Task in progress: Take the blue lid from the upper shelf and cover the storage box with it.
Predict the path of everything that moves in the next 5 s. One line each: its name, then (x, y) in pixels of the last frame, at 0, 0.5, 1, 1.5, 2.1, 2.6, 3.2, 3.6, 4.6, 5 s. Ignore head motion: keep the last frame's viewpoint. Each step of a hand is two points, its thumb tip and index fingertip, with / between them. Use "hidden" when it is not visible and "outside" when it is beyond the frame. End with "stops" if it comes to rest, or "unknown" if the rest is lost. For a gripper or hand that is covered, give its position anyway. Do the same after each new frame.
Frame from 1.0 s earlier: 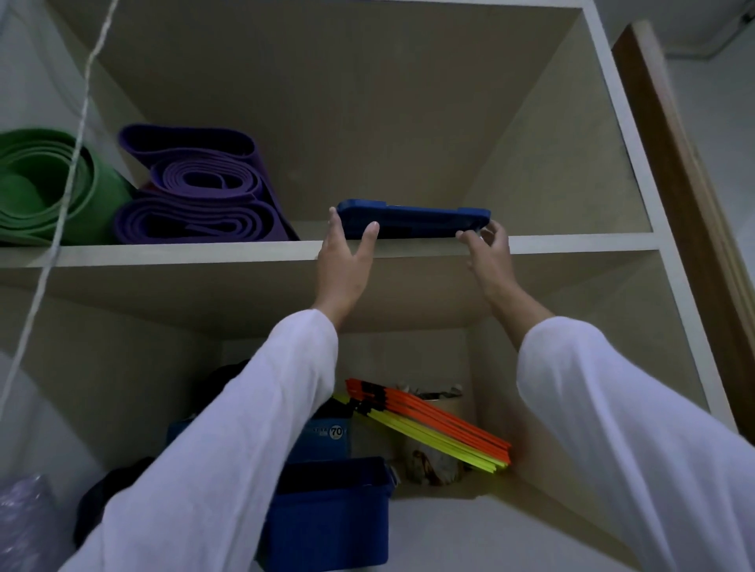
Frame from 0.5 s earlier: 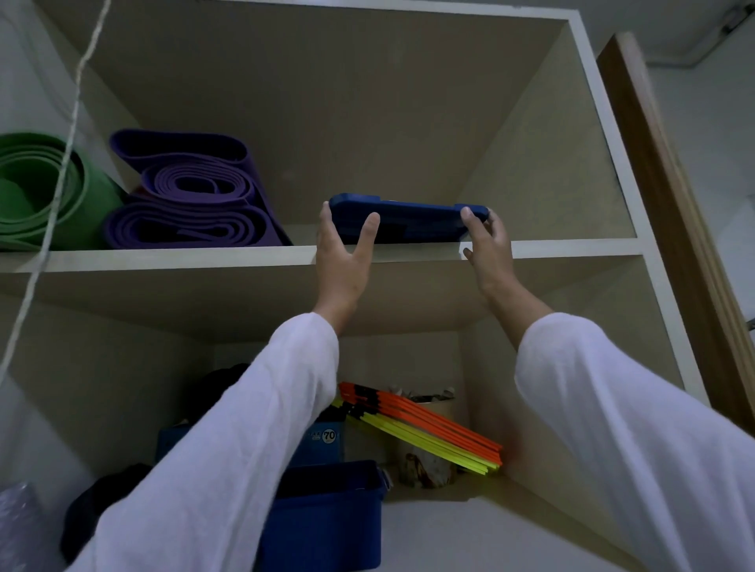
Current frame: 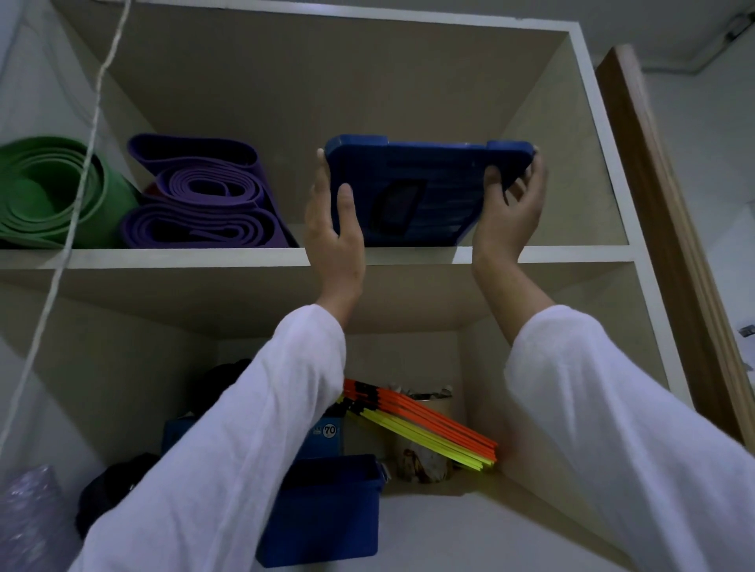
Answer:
blue lid with black handle: (422, 193) (433, 203) (451, 485) (385, 465) (333, 454) (316, 475) (316, 477) (318, 477) stops
left hand: (341, 187)/(313, 155) (328, 156)/(297, 121) (403, 371)/(395, 349) (330, 391)/(332, 384) (269, 440)/(268, 442) (246, 470)/(253, 466) (252, 462)/(249, 462) (256, 466)/(251, 465) (264, 466)/(260, 467) (265, 466)/(260, 466)
right hand: (492, 171)/(526, 151) (547, 145)/(563, 128) (458, 351)/(456, 345) (406, 377)/(416, 356) (393, 441)/(392, 448) (376, 462)/(384, 465) (374, 459)/(382, 458) stops

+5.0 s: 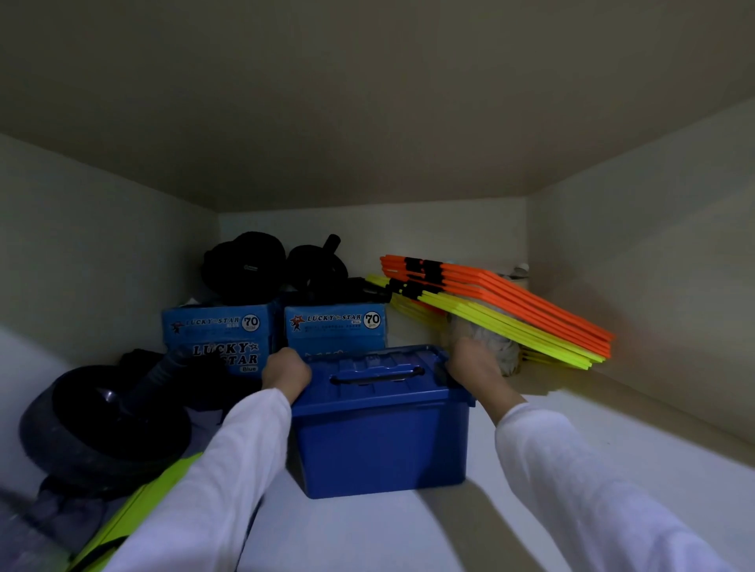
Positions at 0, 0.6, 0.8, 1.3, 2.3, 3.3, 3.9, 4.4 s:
left hand: (295, 367)/(287, 366) (300, 368)/(294, 374) (302, 372)/(295, 379) (304, 380)/(290, 382) (312, 378)/(305, 392) (310, 375)/(308, 388) (299, 371)/(294, 370) (304, 379)/(302, 384)
right hand: (454, 357)/(458, 355) (452, 357)/(454, 358) (451, 358)/(455, 359) (457, 371)/(460, 375) (461, 368)/(452, 370) (445, 372)/(450, 376) (444, 371)/(452, 377) (439, 370)/(446, 375)

